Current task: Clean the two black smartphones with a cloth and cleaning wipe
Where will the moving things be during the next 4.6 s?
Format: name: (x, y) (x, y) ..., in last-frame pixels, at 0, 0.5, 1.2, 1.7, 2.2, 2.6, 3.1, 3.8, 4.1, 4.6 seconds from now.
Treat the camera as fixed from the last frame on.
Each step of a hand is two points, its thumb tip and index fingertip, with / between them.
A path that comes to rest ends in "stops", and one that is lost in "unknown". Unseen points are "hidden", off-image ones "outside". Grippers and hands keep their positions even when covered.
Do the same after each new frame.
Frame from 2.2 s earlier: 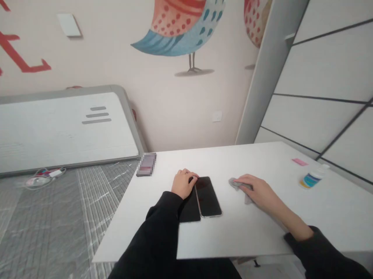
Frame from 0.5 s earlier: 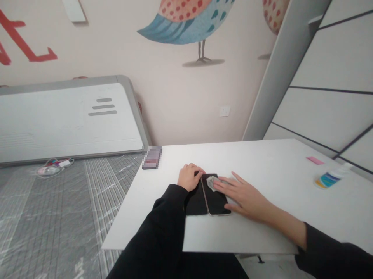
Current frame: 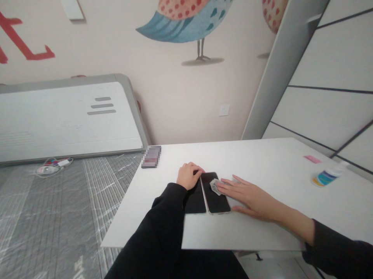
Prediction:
grey cleaning cloth: (217, 187) (209, 201) (207, 195) (211, 175) (219, 205) (207, 176) (217, 199) (210, 206) (205, 198) (190, 172)
black smartphone in clear case: (215, 194) (213, 189) (214, 191) (216, 195) (213, 193) (217, 194) (215, 193) (214, 193) (204, 194) (204, 194)
left hand: (201, 171)/(204, 173) (202, 170)/(204, 173) (202, 170)/(204, 173) (201, 170)/(204, 172) (202, 171)/(204, 173) (201, 170)/(203, 172) (202, 171)/(204, 174) (202, 171)/(204, 174) (193, 165)/(201, 164) (191, 171)/(198, 167)
right hand: (229, 209)/(214, 190) (227, 244)/(207, 204) (219, 233)/(204, 199) (212, 193)/(206, 176) (231, 238)/(216, 207) (204, 202)/(202, 177) (225, 226)/(213, 202) (229, 225)/(208, 213) (228, 202)/(206, 198) (200, 180)/(189, 176)

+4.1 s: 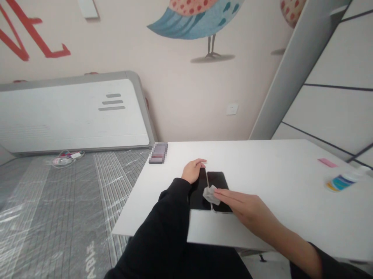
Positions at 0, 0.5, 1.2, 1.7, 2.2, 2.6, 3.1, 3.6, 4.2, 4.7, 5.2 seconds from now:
grey cleaning cloth: (211, 195) (196, 170) (193, 168) (192, 191) (193, 198) (199, 184) (194, 207) (195, 180) (188, 221) (212, 185) (215, 182)
black smartphone: (199, 191) (197, 191) (197, 190) (196, 197) (196, 195) (197, 196) (197, 194) (196, 197) (198, 195) stops
left hand: (199, 163)/(207, 162) (197, 169)/(204, 165) (197, 157)/(200, 160) (199, 168)/(204, 163) (202, 170)/(206, 165) (200, 171)/(206, 165) (201, 171)/(206, 166) (201, 171)/(206, 165) (202, 169)/(206, 166) (211, 173)/(215, 171) (209, 172)/(213, 171)
right hand: (234, 200)/(212, 196) (206, 178)/(195, 173) (203, 174)/(191, 171) (202, 214)/(191, 198) (197, 239)/(190, 204) (196, 209)/(198, 186) (192, 255)/(189, 211) (187, 207)/(194, 183) (205, 229)/(188, 225) (215, 212)/(209, 187) (217, 204)/(213, 179)

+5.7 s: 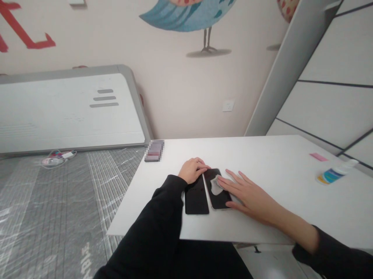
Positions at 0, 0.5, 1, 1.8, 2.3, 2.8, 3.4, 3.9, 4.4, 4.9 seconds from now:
grey cleaning cloth: (217, 185) (214, 219) (243, 191) (259, 159) (263, 204) (250, 191) (258, 192) (253, 191) stops
black smartphone: (196, 194) (195, 194) (199, 182) stops
small spray bottle with blue label: (335, 174) (335, 174) (335, 174) (335, 174) (335, 174) (335, 174) (335, 174) (326, 179) (288, 189) (300, 183)
left hand: (206, 169)/(211, 169) (206, 169)/(210, 170) (237, 188)/(238, 179) (248, 149)/(246, 153) (254, 204)/(252, 191) (259, 201)/(243, 171) (273, 201)/(263, 174) (260, 176)/(254, 154) (181, 152)/(177, 142) (186, 159)/(185, 151)
right hand: (222, 203)/(214, 183) (229, 222)/(207, 218) (248, 180)/(241, 188) (288, 142)/(280, 149) (292, 210)/(275, 203) (251, 192)/(245, 170) (333, 174)/(324, 173) (332, 167)/(316, 157) (274, 185)/(263, 172) (285, 180)/(277, 163)

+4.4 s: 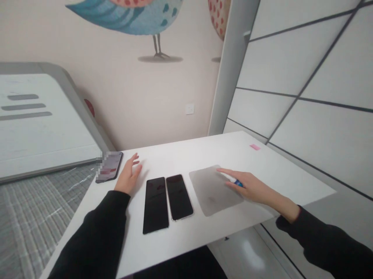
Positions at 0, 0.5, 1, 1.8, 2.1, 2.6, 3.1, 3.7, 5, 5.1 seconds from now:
grey cleaning cloth: (214, 189) (214, 189) (214, 189) (214, 189) (214, 189) (216, 190) (224, 163) (140, 224) (145, 212) (133, 228)
black smartphone: (156, 204) (156, 204) (156, 204) (156, 204) (156, 204) (156, 204) (151, 211) (134, 218) (114, 251) (131, 224)
small spray bottle with blue label: (237, 182) (244, 175) (249, 164) (262, 164) stops
left hand: (141, 166)/(137, 155) (148, 172)/(148, 163) (149, 175)/(151, 167) (150, 176)/(152, 169) (151, 176)/(153, 170) (154, 180)/(156, 182) (158, 204)/(147, 183) (138, 260)/(115, 231) (131, 253)/(102, 231) (130, 253)/(103, 231)
right hand: (226, 182)/(217, 172) (234, 175)/(227, 161) (243, 165)/(244, 151) (222, 189)/(217, 179) (218, 190)/(214, 183) (219, 180)/(223, 181) (226, 162)/(228, 163) outside/(126, 244) outside/(128, 227) outside/(122, 236)

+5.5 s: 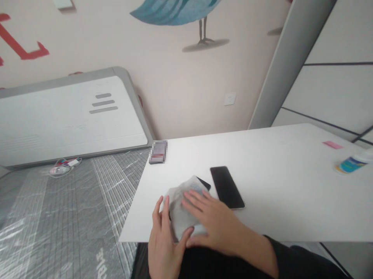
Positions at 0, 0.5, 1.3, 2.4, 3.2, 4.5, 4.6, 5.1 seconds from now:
grey cleaning cloth: (186, 205) (185, 206) (187, 202) (186, 211) (185, 208) (184, 207) (188, 197) (192, 194)
black smartphone: (197, 192) (195, 196) (199, 196) (195, 203) (196, 198) (198, 193) (193, 207) (186, 220)
right hand: (182, 254)/(181, 203) (186, 265)/(180, 206) (187, 269)/(182, 205) (184, 266)/(177, 211) (176, 265)/(176, 207) (180, 262)/(178, 204) (180, 264)/(178, 202) (182, 240)/(184, 196)

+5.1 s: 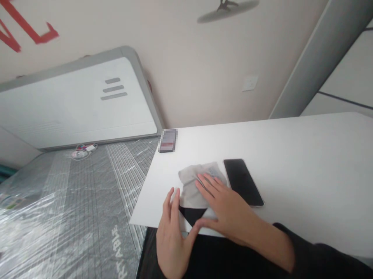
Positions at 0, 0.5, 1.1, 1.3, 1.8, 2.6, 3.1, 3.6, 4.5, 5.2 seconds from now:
grey cleaning cloth: (202, 186) (193, 198) (190, 201) (192, 205) (192, 206) (195, 207) (191, 207) (199, 196) (197, 200) (193, 207)
black smartphone: (195, 212) (205, 202) (205, 195) (206, 194) (199, 206) (200, 208) (197, 208) (190, 224) (189, 227) (198, 208)
left hand: (194, 217)/(179, 192) (191, 223)/(172, 197) (191, 224)/(172, 199) (191, 225)/(172, 199) (196, 232)/(172, 216) (194, 236)/(175, 231) (193, 231)/(168, 217) (193, 232)/(170, 210) (194, 231)/(172, 211) (192, 230)/(176, 213)
right hand: (191, 231)/(193, 187) (186, 269)/(181, 205) (185, 252)/(184, 201) (187, 255)/(185, 203) (187, 202)/(181, 187) (180, 211)/(175, 188) (177, 206)/(173, 188) (179, 205)/(177, 184) (179, 215)/(177, 188) (180, 220)/(175, 192)

